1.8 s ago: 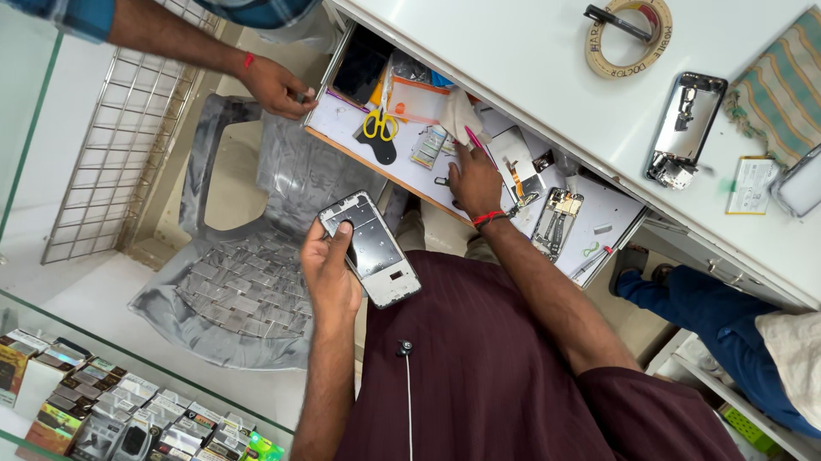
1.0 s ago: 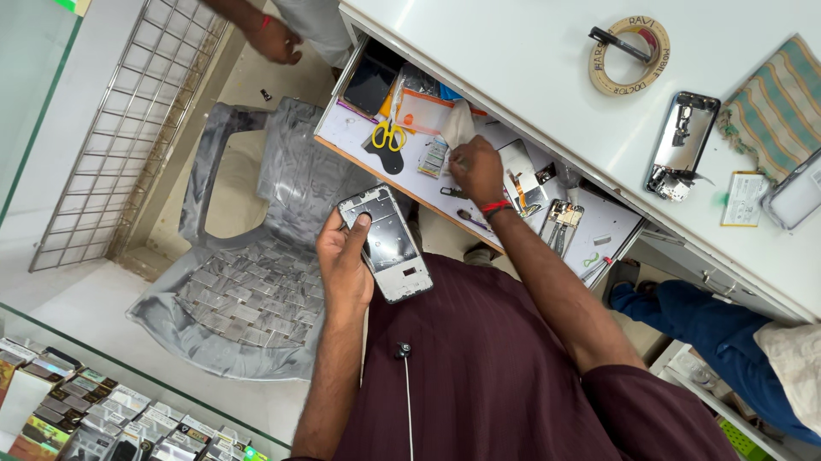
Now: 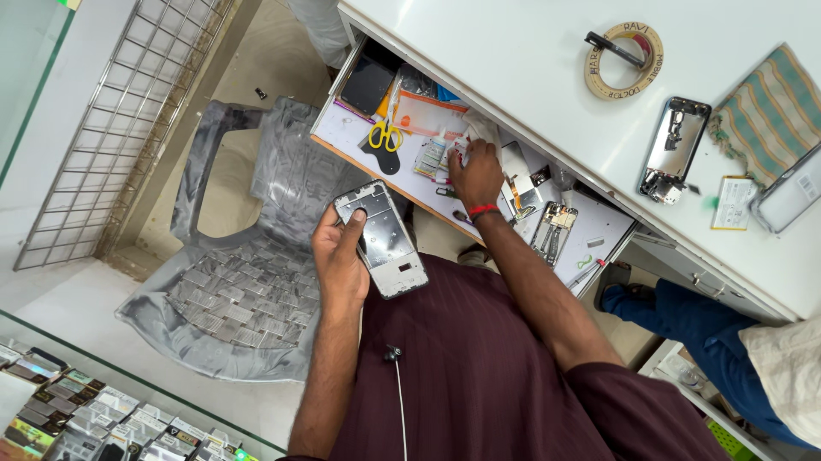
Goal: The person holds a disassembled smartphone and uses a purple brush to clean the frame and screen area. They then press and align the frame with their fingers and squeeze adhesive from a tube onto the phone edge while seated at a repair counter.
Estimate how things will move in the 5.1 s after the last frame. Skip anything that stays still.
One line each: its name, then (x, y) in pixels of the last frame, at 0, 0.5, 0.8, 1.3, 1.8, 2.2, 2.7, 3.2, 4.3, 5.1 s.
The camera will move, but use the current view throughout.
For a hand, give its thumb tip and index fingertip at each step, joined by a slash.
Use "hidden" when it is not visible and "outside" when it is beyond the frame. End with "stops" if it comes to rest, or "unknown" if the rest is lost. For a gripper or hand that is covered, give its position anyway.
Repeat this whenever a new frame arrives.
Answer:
disassembled smartphone frame: (381, 239) (387, 238) (388, 237) (394, 234) (404, 229) (404, 228) (414, 230) (483, 241) (637, 332) (641, 328)
white adhesive tube: hidden (460, 139) (459, 142) (486, 169) (482, 185) (479, 186) (485, 206) (533, 269) (769, 388) (789, 379)
left hand: (360, 213)/(360, 199) (366, 211)/(366, 197) (367, 209)/(366, 195) (374, 204)/(375, 189) (388, 200)/(389, 182) (390, 198)/(391, 181) (403, 199)/(405, 182) (486, 209)/(491, 189) (641, 309)/(638, 270) (640, 312)/(639, 276)
right hand: (446, 142)/(469, 137) (442, 135)/(465, 128) (436, 136)/(458, 120) (476, 150)/(474, 144) (475, 159)/(465, 172) (457, 160)/(460, 160) (474, 201)/(480, 162) (534, 271)/(535, 262) (746, 393)/(756, 352) (775, 395)/(763, 367)

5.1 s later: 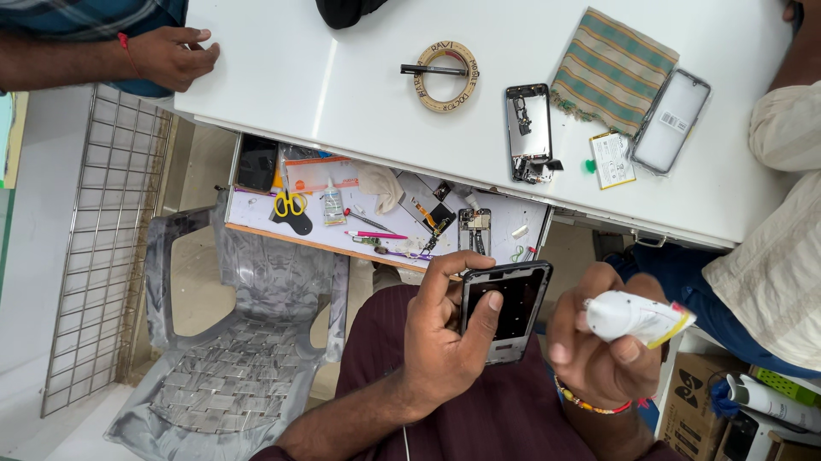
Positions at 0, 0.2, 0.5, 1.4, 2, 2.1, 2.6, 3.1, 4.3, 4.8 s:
white adhesive tube: (638, 319) (628, 338) (609, 333) (590, 338) (590, 337) (587, 337) (590, 336) (590, 339) stops
left hand: (499, 298)/(489, 265) (498, 298)/(490, 265) (497, 301)/(490, 266) (503, 316)/(497, 284) (506, 317)/(500, 286) (506, 317)/(501, 286) (506, 318)/(501, 286) (507, 319)/(501, 287) (502, 322)/(496, 289) (501, 322)/(494, 293)
right hand: (629, 339)/(616, 315) (592, 339)/(587, 297) (584, 335)/(617, 301) (545, 333)/(571, 300) (545, 334)/(571, 301) (543, 331)/(570, 300) (546, 334)/(570, 304) (543, 334)/(565, 306) (539, 334)/(555, 318) (554, 335)/(577, 308)

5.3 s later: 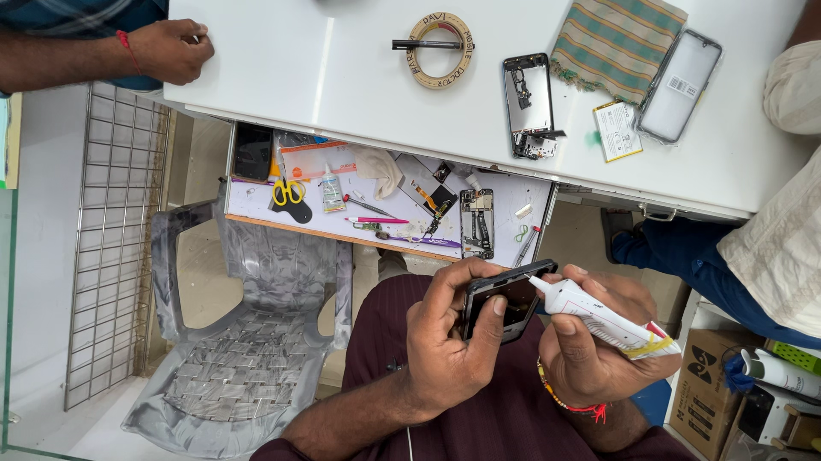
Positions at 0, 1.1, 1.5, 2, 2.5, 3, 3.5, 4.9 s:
white adhesive tube: (603, 319) (593, 320) (588, 319) (580, 316) (577, 313) (587, 301) (572, 303) (583, 298)
left hand: (503, 301)/(495, 272) (501, 301)/(493, 268) (500, 299)/(492, 266) (502, 293)/(494, 260) (501, 289)/(493, 256) (499, 285)/(489, 251) stops
right hand: (561, 313)/(590, 285) (541, 311)/(547, 303) (544, 311)/(571, 284) (539, 311)/(564, 279) (536, 311)/(560, 278) (552, 303)/(576, 272) (533, 304)/(560, 272) (536, 293)/(561, 267)

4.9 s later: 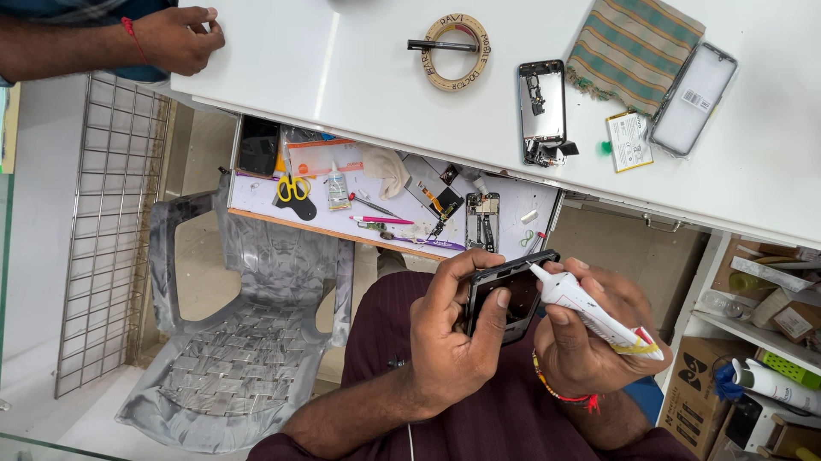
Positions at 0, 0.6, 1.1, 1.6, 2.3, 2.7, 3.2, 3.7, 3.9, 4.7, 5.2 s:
disassembled smartphone frame: (508, 298) (505, 297) (325, 303) (303, 334) (378, 310) (387, 302) (389, 303) (391, 307) (391, 307) (212, 316) (249, 293)
white adhesive tube: (595, 314) (593, 310) (500, 208) (429, 197) (411, 203) stops
left hand: (504, 295)/(495, 260) (502, 291)/(493, 258) (299, 288)/(275, 265) (275, 323)/(253, 304) (376, 313)/(353, 284) (386, 310)/(365, 283) (385, 310)/(366, 283) (387, 312)/(370, 284) (387, 312)/(371, 283) (181, 311)/(150, 299) (221, 280)/(196, 265)
right hand: (546, 305)/(573, 280) (556, 301)/(582, 275) (500, 211)/(502, 195) (422, 209)/(437, 201) (392, 320)/(390, 316) (397, 305)/(392, 301) (409, 290)/(411, 286) (409, 292)/(410, 291) (401, 299)/(399, 296) (439, 226)/(438, 230) (415, 254)/(417, 259)

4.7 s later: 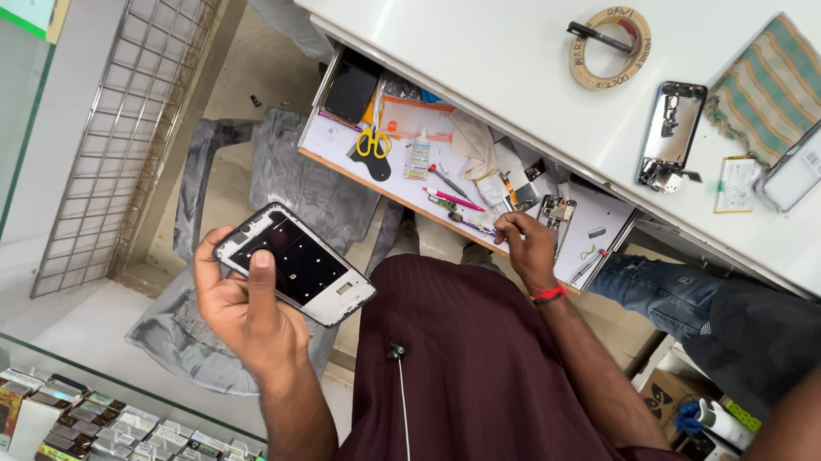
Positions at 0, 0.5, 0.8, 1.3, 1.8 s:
disassembled smartphone frame: (295, 264) (330, 246) (337, 225) (358, 228) (391, 245)
left hand: (268, 251)/(232, 229) (306, 225)/(279, 202) (318, 202)/(293, 174) (339, 203)/(316, 172) (377, 220)/(356, 190)
right hand: (503, 219)/(499, 222) (464, 239)/(465, 245) (483, 250)/(482, 255) (524, 265)/(517, 272) (555, 240)/(552, 235)

